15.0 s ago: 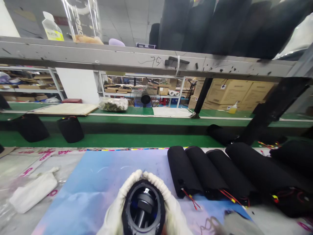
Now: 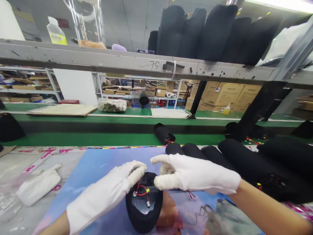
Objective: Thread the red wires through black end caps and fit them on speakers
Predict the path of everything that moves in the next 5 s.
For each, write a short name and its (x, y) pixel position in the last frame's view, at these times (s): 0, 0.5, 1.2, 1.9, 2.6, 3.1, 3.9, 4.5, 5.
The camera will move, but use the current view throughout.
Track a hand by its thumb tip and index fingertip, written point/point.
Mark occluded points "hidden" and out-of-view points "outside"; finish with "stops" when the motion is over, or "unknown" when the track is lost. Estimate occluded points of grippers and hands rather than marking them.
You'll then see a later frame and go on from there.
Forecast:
black fabric-covered speaker with red wires: (144, 204) (146, 203) (151, 205) (151, 203) (143, 181) (121, 129) (129, 127) stops
black fabric-covered speaker with red wires: (164, 134) (164, 134) (164, 134) (164, 134) (164, 134) (153, 130) (288, 159) (245, 164) (251, 158)
black fabric-covered speaker with red wires: (197, 157) (197, 157) (197, 157) (197, 157) (197, 157) (197, 157) (201, 164) (171, 162) (168, 170)
black fabric-covered speaker with red wires: (219, 163) (219, 163) (219, 163) (219, 163) (219, 163) (219, 163) (217, 167) (192, 166) (194, 167)
left hand: (134, 177)/(145, 171) (155, 177)/(161, 180) (142, 183)/(143, 171) (143, 179)/(145, 174) (144, 179)/(142, 151) (127, 119)/(113, 112) (240, 178)/(236, 169) (198, 179)/(200, 168) (186, 161)/(188, 148)
right hand: (152, 184)/(149, 162) (159, 228)/(149, 197) (149, 182)/(157, 185) (185, 194)/(181, 199) (175, 163)/(168, 157) (150, 132)/(152, 128) (281, 155)/(291, 142) (245, 166)/(249, 148) (245, 160)/(249, 148)

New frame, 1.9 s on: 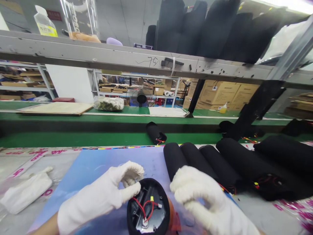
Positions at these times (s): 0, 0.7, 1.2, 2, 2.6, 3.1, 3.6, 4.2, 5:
black fabric-covered speaker with red wires: (148, 210) (139, 186) (117, 129) (124, 127) stops
black fabric-covered speaker with red wires: (156, 133) (156, 133) (150, 130) (286, 159) (244, 163) (250, 158) (248, 160) (246, 163) (235, 163)
black fabric-covered speaker with red wires: (176, 162) (176, 162) (176, 162) (176, 162) (176, 162) (176, 162) (176, 162) (176, 162) (145, 168)
black fabric-covered speaker with red wires: (197, 162) (197, 162) (197, 162) (191, 166) (165, 163) (164, 170) (158, 165) stops
black fabric-covered speaker with red wires: (219, 167) (219, 167) (219, 167) (214, 166) (187, 166) (188, 168) (180, 166) stops
black fabric-covered speaker with red wires: (245, 163) (245, 163) (245, 163) (245, 163) (245, 163) (245, 163) (226, 179) (220, 170) (214, 168)
left hand: (140, 183)/(142, 176) (141, 182)/(139, 152) (124, 118)/(108, 111) (238, 178)/(233, 169) (197, 180)/(198, 168) (184, 161)/(186, 148) (275, 228)/(241, 184) (242, 197)/(218, 177) (136, 148)/(145, 143)
right hand: (185, 199)/(181, 205) (173, 165)/(166, 159) (148, 131)/(150, 128) (278, 155)/(287, 141) (243, 166)/(246, 148) (243, 160)/(247, 148) unknown

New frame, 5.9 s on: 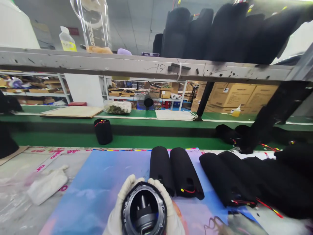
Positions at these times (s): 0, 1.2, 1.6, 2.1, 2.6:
right hand: (154, 203)/(151, 183) (173, 195)/(153, 179) (167, 189)/(154, 184) (156, 213)/(148, 184) (156, 214)/(152, 180)

